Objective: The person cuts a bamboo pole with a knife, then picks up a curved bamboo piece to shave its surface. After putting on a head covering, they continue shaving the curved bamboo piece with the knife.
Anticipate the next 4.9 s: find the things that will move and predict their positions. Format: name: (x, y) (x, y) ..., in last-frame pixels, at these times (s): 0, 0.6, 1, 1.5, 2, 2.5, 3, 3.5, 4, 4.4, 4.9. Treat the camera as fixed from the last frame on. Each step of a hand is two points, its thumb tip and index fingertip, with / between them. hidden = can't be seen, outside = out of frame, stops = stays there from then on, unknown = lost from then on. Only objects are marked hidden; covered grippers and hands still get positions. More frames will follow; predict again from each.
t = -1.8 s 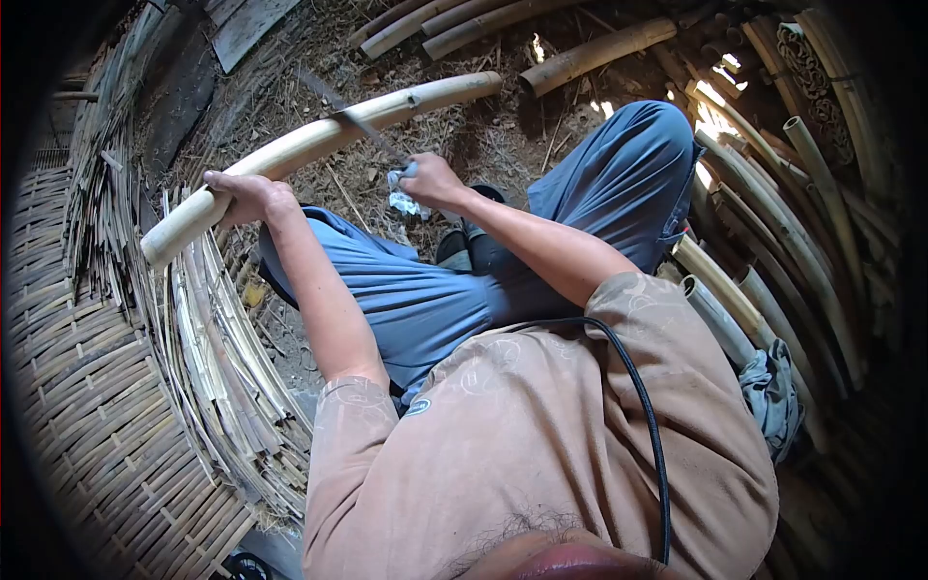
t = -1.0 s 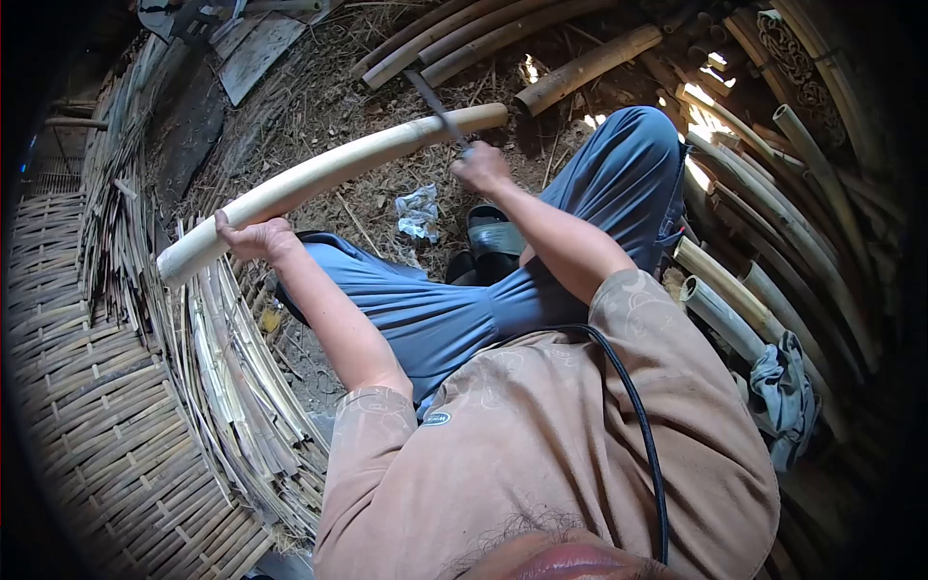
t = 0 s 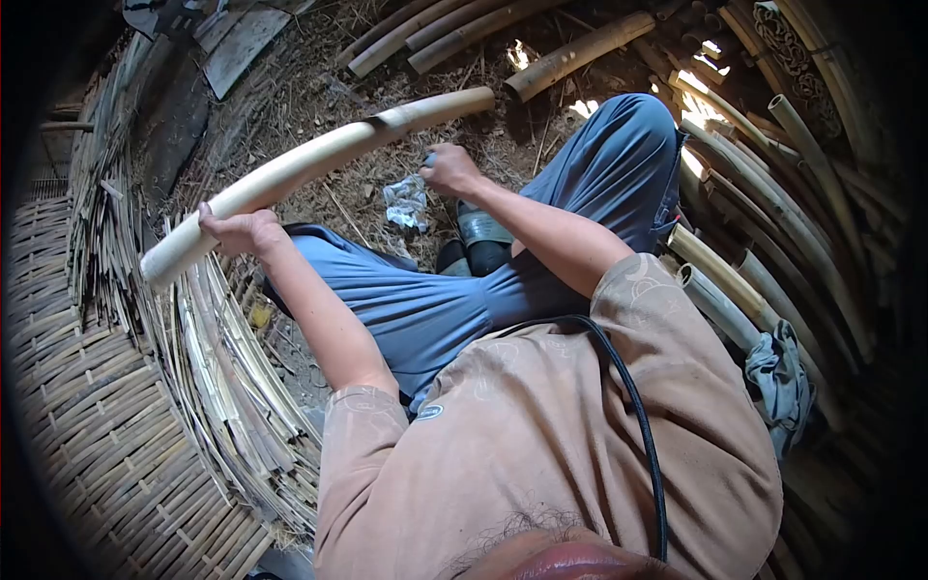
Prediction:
pale bamboo pole: (316, 157) (315, 155) (313, 156) (317, 156) (314, 156) (312, 156) (302, 154) (309, 175) (311, 177) stops
long-bladed knife: (389, 130) (406, 108) (383, 117) (420, 94) (425, 93) (408, 110) (430, 97) (384, 111) (342, 126) (444, 100) (433, 96)
left hand: (200, 204)/(205, 215) (209, 213)/(215, 187) (211, 220)/(217, 185) (214, 220)/(218, 180) (214, 219)/(221, 179) (211, 207)/(215, 189) (200, 216)/(201, 179) (178, 248)/(173, 255) (184, 250)/(189, 238) (192, 254)/(194, 239) (193, 254)/(194, 245)
right hand: (421, 172)/(429, 160) (438, 158)/(447, 153) (434, 168)/(440, 158) (449, 143)/(458, 138) (448, 140)/(458, 140) (438, 164)/(448, 159) (454, 147)/(469, 140) (419, 145)/(431, 147) (394, 159)/(408, 157) (459, 142)/(466, 140) (457, 143)/(469, 142)

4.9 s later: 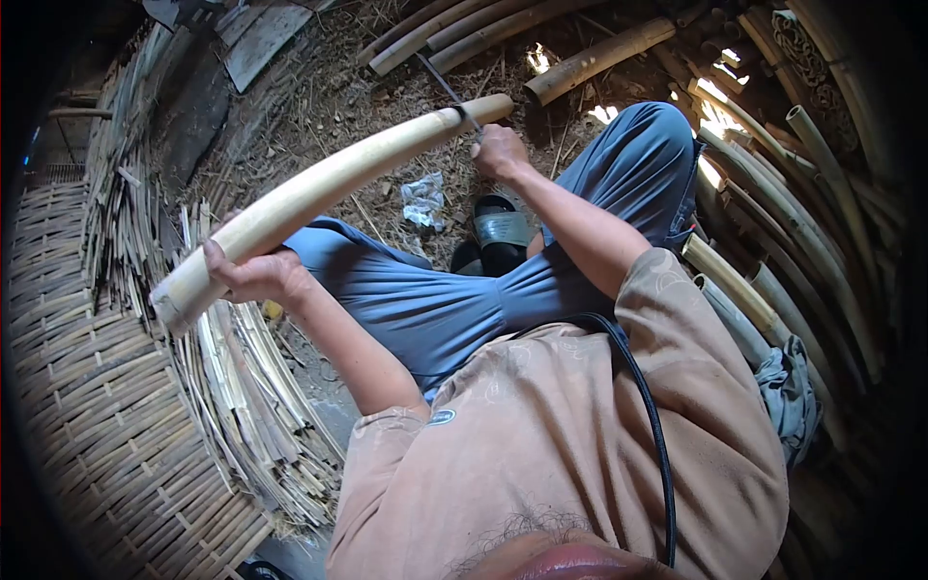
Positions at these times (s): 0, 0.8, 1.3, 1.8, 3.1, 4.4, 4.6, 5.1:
pale bamboo pole: (328, 180) (316, 188) (314, 193) (311, 202) (318, 198) (324, 199) (320, 199) (319, 209)
long-bladed knife: (452, 97) (441, 104) (445, 109) (427, 114) (452, 115) (457, 110) (402, 119) (383, 131)
left hand: (209, 243)/(210, 235) (197, 275)/(193, 236) (198, 279)/(201, 240) (204, 280)/(209, 250) (213, 292)/(197, 258) (238, 305)/(199, 266) (238, 308)/(197, 263) (248, 319)/(207, 277)
right hand: (475, 145)/(487, 144) (460, 157)/(471, 154) (464, 158)/(473, 154) (459, 159)/(468, 156) (475, 160)/(485, 156) (483, 154)/(488, 151) (446, 167)/(447, 158) (443, 175)/(443, 162)

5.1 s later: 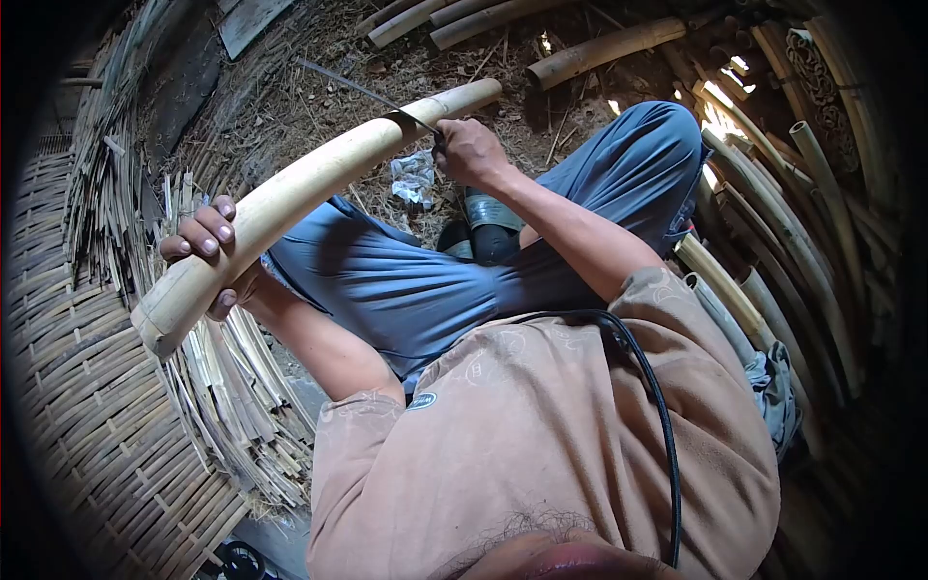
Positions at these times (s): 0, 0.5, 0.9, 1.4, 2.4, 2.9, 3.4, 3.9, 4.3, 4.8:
pale bamboo pole: (310, 178) (303, 182) (301, 183) (302, 180) (292, 189) (297, 188) (292, 195) (288, 203) (292, 208) (293, 216)
long-bladed knife: (381, 101) (388, 96) (388, 101) (404, 95) (386, 96) (389, 103) (373, 108) (377, 109) (379, 115) (416, 104)
left hand: (228, 297)/(185, 251) (227, 294)/(180, 244) (225, 294)/(183, 246) (220, 289)/(182, 246) (187, 284)/(178, 245) (200, 299)/(173, 259) (207, 305)/(173, 260) (218, 316)/(177, 270) (228, 324)/(184, 279) (238, 331)/(191, 293)
right hand: (440, 151)/(441, 137) (447, 145)/(449, 135) (444, 150)/(447, 140) (453, 148)/(456, 141) (433, 147)/(436, 139) (437, 155)/(439, 148) (430, 161)/(433, 150) (444, 156)/(444, 144) (446, 160)/(447, 149) (471, 150)/(472, 139)

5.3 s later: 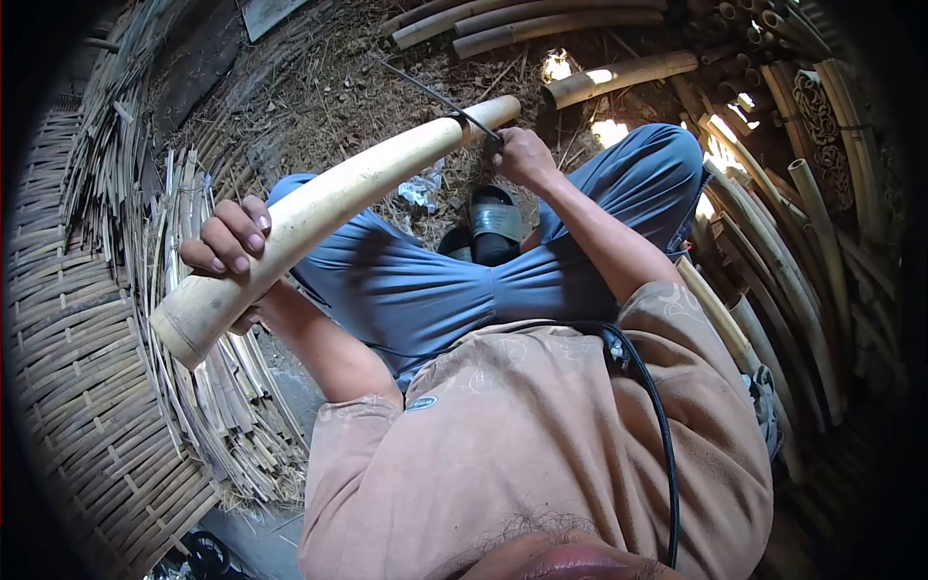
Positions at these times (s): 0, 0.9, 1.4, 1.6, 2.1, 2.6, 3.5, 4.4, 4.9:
pale bamboo pole: (331, 196) (315, 157) (302, 161) (304, 158) (306, 167) (311, 165) (310, 164) (316, 166) (308, 166)
long-bladed knife: (448, 104) (421, 102) (465, 113) (373, 112) (412, 112) (475, 113) (474, 116) (466, 113) (498, 109)
left hand: (257, 321)/(221, 272) (154, 214)/(161, 203) (162, 215)/(165, 213) (160, 209)/(166, 198) (167, 231)/(175, 207) (168, 228)/(176, 212) (162, 217)/(167, 220) (163, 224)/(173, 252) (156, 230)/(158, 235)
right hand: (496, 151)/(496, 146) (462, 161)/(468, 151) (480, 166)/(492, 162) (441, 167)/(446, 159) (458, 164)/(465, 159) (488, 161)/(495, 157) (489, 152)/(494, 147) (483, 161)/(490, 159) (506, 149)/(516, 151)

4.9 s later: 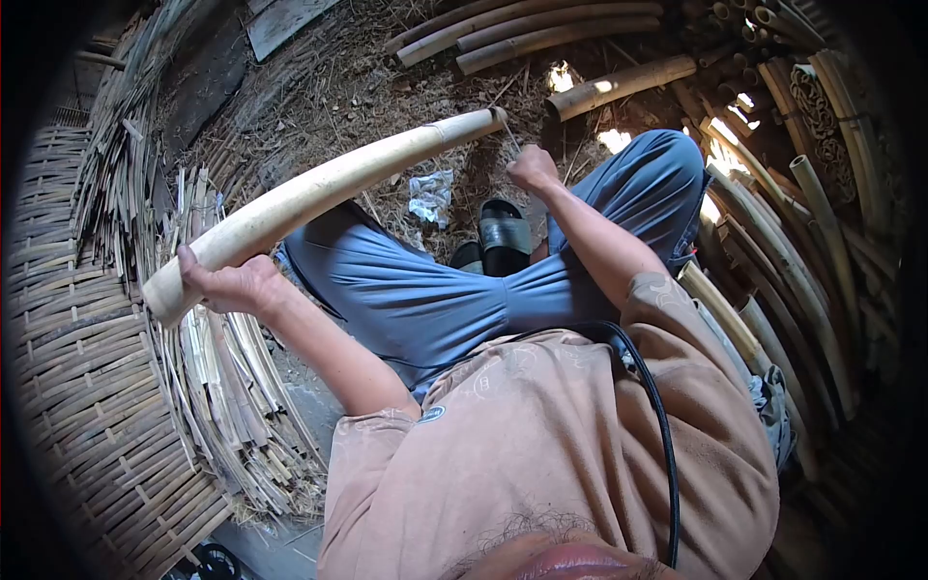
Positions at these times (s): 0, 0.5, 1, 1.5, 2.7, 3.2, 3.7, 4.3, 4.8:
pale bamboo pole: (322, 186) (308, 180) (323, 176) (328, 174) (334, 184) (322, 203) (306, 107) outside (264, 14)
long-bladed knife: (503, 125) (478, 106) (366, 140) (350, 154) (494, 123) (507, 133) (452, 101) (510, 80) (511, 90)
left hand: (176, 246)/(176, 251) (174, 265)/(167, 231) (158, 276)/(160, 246) (164, 262)/(171, 241) (191, 304)/(159, 269) (229, 359)/(165, 311) (387, 93)/(358, 93) (225, 5)/outside (318, 6)/(268, 2)
right hand: (512, 163)/(522, 166) (504, 157)/(518, 152) (440, 185)/(445, 179) (436, 190)/(436, 183) (506, 169)/(511, 176) (509, 162)/(516, 172) (479, 158)/(488, 155) (506, 141)/(510, 149) (507, 148)/(511, 155)

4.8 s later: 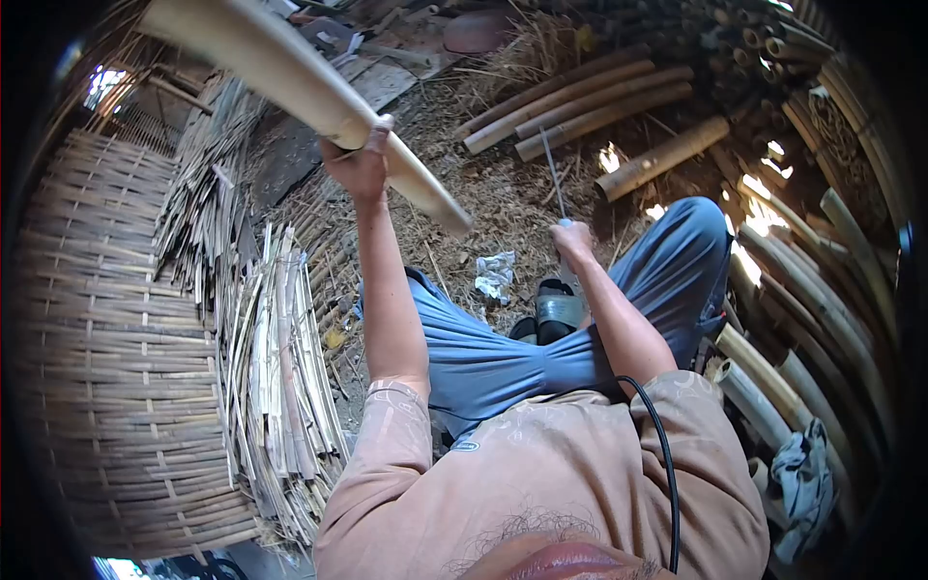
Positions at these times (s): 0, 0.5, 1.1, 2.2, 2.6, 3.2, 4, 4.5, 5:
pale bamboo pole: (348, 119) (367, 212) (376, 237) (374, 231) (374, 236) (375, 237) (378, 230) (366, 232) (348, 227)
long-bladed knife: (554, 177) (528, 223) (524, 224) (492, 225) (512, 227) (525, 234) (481, 224) (510, 230) (544, 231)
left hand: (387, 117)/(350, 109) (326, 194)/(306, 213) (315, 236)/(308, 260) (314, 239)/(314, 228) (311, 230)/(309, 251) (309, 236)/(309, 258) (313, 237)/(315, 228) (313, 245)/(318, 222) (322, 232)/(320, 210)
right hand: (553, 230)/(558, 236) (534, 259)/(543, 260) (532, 257)/(542, 258) (525, 265)/(533, 260) (528, 264)/(537, 263) (538, 269)/(546, 266) (520, 268)/(527, 261) (530, 266)/(537, 264) (549, 259)/(558, 263)

